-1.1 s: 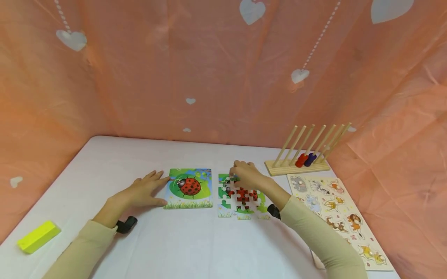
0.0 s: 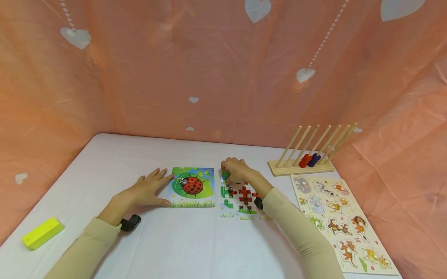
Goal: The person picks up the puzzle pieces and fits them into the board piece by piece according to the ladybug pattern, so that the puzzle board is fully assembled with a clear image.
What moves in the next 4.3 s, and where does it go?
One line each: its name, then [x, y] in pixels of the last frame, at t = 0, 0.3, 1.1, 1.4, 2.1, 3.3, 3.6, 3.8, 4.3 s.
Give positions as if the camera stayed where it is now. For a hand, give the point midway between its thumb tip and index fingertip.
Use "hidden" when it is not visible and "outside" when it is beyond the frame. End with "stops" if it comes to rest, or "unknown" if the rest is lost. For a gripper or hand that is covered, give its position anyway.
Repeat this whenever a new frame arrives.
green corner puzzle piece: [226, 176] [225, 174] [181, 172] stops
right hand: [221, 178] [221, 175] [184, 169] [179, 172] [176, 177] [173, 189] [176, 184] [195, 178] [238, 179]

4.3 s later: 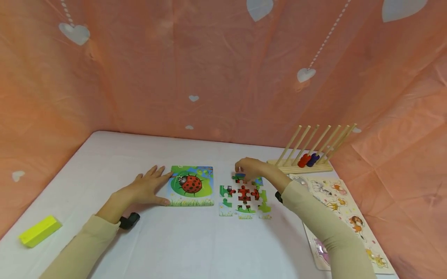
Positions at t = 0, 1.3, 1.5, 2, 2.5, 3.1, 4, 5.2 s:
blue-green edge puzzle piece: [240, 177] [240, 177] [241, 177] [242, 174] [210, 170] [193, 170] stops
right hand: [237, 178] [236, 179] [237, 179] [238, 175] [209, 169] [192, 170] [188, 170] [185, 171]

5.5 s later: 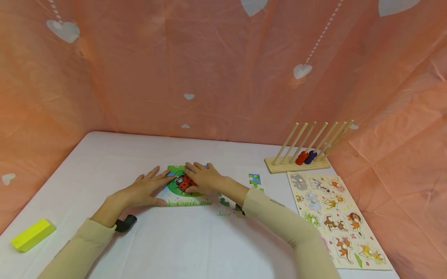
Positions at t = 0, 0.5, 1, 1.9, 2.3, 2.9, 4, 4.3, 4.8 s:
blue corner puzzle piece: [255, 179] [255, 179] [255, 179] [255, 179] [255, 179] [253, 176] [255, 177] [244, 174] [207, 173]

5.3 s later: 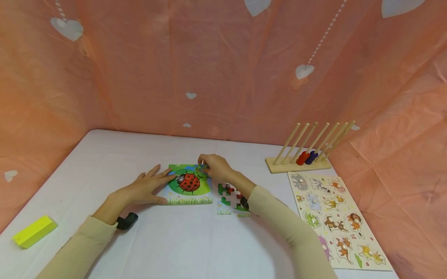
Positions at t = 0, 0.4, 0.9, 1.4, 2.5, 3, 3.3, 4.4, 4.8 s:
right hand: [197, 169] [197, 172] [196, 173] [196, 174] [196, 180] unknown

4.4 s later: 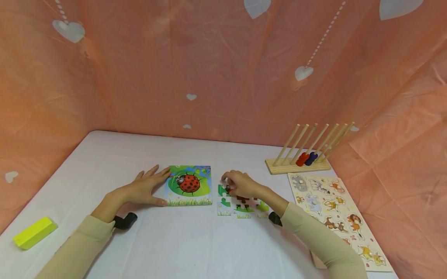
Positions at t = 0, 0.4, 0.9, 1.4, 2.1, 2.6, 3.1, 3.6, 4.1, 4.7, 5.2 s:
ladybug head puzzle piece: [225, 189] [225, 187] [225, 186] [196, 177] [178, 181] stops
right hand: [222, 188] [224, 191] [223, 187] [195, 178] [174, 184] [173, 180] [173, 180] [171, 183] [169, 201] [171, 197] [224, 187]

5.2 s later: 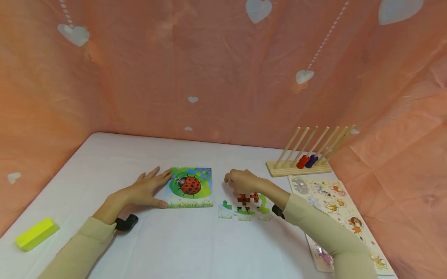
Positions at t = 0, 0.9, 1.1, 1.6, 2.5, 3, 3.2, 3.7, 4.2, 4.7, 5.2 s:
red spotted puzzle piece: [243, 198] [241, 194] [242, 193] [243, 188] [192, 182] [189, 185] stops
right hand: [225, 189] [237, 197] [237, 197] [236, 194] [187, 181] [186, 184] [186, 184] [185, 184] [182, 188] [184, 185] [181, 198]

